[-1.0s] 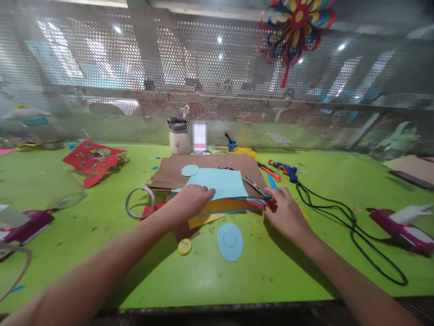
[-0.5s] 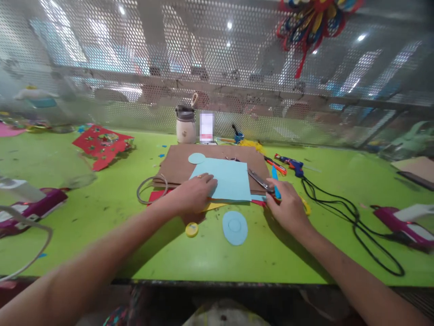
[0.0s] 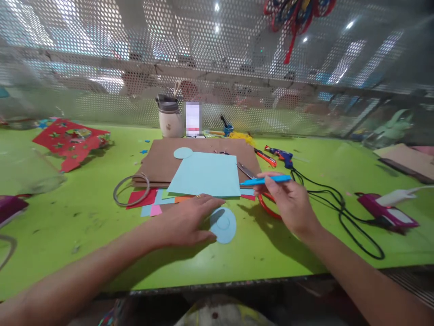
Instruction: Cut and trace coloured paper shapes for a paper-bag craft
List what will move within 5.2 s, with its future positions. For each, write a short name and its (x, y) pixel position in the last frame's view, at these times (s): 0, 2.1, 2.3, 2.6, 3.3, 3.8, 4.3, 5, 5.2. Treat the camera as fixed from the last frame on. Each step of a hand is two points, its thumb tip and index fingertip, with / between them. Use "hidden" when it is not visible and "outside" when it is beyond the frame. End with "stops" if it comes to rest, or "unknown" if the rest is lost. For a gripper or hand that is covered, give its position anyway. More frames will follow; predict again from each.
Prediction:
blue marker pen: (266, 180) (257, 209) (251, 201) (251, 194) (256, 184) (264, 200) (263, 201) stops
left hand: (215, 235)/(225, 205) (175, 187)/(173, 192) (173, 191)/(174, 197) (184, 194)/(185, 195) (205, 208)/(208, 206) (219, 240)/(218, 221) (217, 235)/(218, 221) (202, 197)/(202, 198) (201, 191)/(197, 194)
right hand: (266, 182)/(259, 179) (246, 210)/(241, 202) (246, 209)/(240, 192) (253, 205)/(242, 185) (251, 190)/(244, 183) (251, 199)/(252, 206) (251, 202)/(251, 207) (249, 203)/(249, 208) (248, 204)/(249, 209)

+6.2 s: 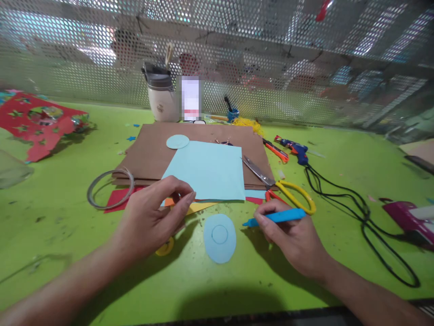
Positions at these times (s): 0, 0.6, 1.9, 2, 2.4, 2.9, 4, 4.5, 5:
blue marker pen: (274, 218) (274, 218) (274, 218) (274, 218) (273, 219) (273, 219) (274, 216) (257, 210) (253, 214)
right hand: (258, 218)/(257, 224) (258, 219)/(258, 224) (258, 218)/(256, 223) (258, 218)/(256, 222) (258, 219)/(256, 223) (258, 220)/(257, 225) (258, 217)/(251, 211) (252, 220)/(247, 198) (256, 218)/(242, 204)

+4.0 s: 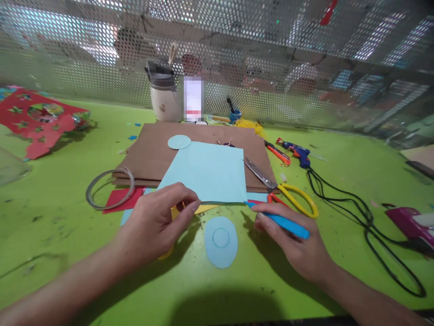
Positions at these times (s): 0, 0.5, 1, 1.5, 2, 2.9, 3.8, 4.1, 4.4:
blue marker pen: (279, 221) (261, 213) (257, 218) (252, 223) (254, 228) (249, 219) (228, 218) stops
left hand: (196, 204)/(196, 210) (186, 203)/(196, 197) (187, 197)/(194, 197) (183, 191)/(187, 184) (175, 177)/(166, 183) (166, 173)/(167, 176) (152, 173)/(152, 173) (171, 188)/(170, 190) (165, 201)/(175, 189)
right hand: (262, 221)/(254, 215) (254, 223)/(250, 201) (258, 222)/(245, 206) (263, 222)/(241, 213) (264, 220)/(245, 216) (248, 219)/(246, 198) (237, 212)/(230, 203) (238, 204)/(235, 204) (211, 213)/(219, 219)

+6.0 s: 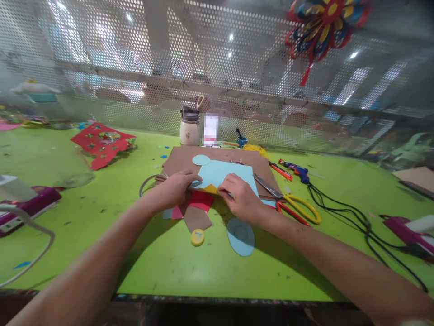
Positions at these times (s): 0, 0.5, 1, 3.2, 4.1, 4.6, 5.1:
yellow paper sheet: (210, 189) (210, 190) (208, 199) (270, 169) (234, 178) (220, 179) (218, 165)
light blue paper sheet: (227, 178) (227, 178) (227, 179) hidden (214, 160) (214, 160) hidden
stack of brown paper bags: (218, 156) (218, 155) (218, 155) (272, 159) stops
left hand: (190, 188)/(202, 183) (189, 182)/(198, 181) (203, 197)/(205, 201) (208, 179)/(208, 175) (208, 178)/(207, 174) (198, 174)/(200, 167) (191, 164)/(195, 157)
right hand: (221, 190)/(219, 197) (221, 193)/(220, 200) (219, 203)/(219, 211) (429, 8)/(419, 17) (210, 200)/(202, 203) (252, 211)/(249, 213) (255, 210)/(249, 212)

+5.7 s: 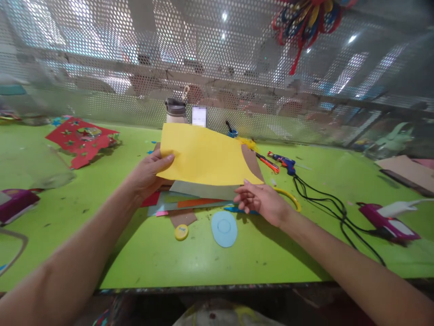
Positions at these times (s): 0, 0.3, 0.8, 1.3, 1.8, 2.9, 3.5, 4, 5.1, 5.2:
yellow paper sheet: (203, 157) (203, 159) (205, 164) (212, 168) (211, 171) (211, 169) (211, 170) (210, 168) (203, 160) (203, 160)
left hand: (178, 159)/(182, 152) (182, 161)/(186, 154) (186, 162)/(188, 156) (188, 168)/(192, 165) (188, 171)/(193, 166) (188, 169)/(191, 163) (188, 170)/(192, 163) (188, 167)/(191, 160) (184, 164)/(188, 157) (185, 163)/(189, 157)
right hand: (243, 182)/(237, 193) (246, 175)/(240, 185) (244, 186)/(245, 190) (247, 183)/(245, 187) (247, 184)/(245, 190) (247, 187)/(244, 195) stops

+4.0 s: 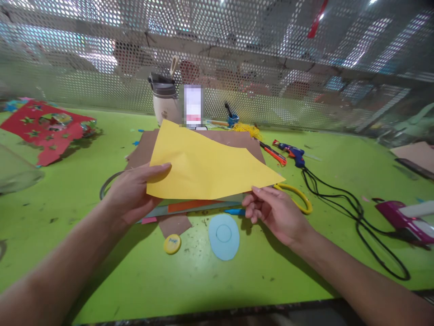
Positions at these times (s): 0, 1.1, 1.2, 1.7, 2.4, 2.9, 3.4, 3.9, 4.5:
yellow paper sheet: (204, 166) (195, 156) (195, 156) (195, 157) (198, 162) (202, 170) stops
left hand: (175, 166)/(181, 156) (169, 163)/(176, 152) (170, 162)/(177, 152) (171, 162)/(178, 151) (168, 161)/(177, 154) (170, 165)/(177, 157) (171, 168)/(177, 158) (170, 173)/(161, 147) (169, 172)/(166, 152)
right hand: (252, 189)/(248, 200) (251, 190)/(247, 201) (251, 190)/(247, 201) (251, 190)/(247, 203) (249, 191)/(247, 203) (249, 191)/(245, 201) (245, 202)/(236, 214) (241, 219)/(230, 209) (234, 219)/(229, 195)

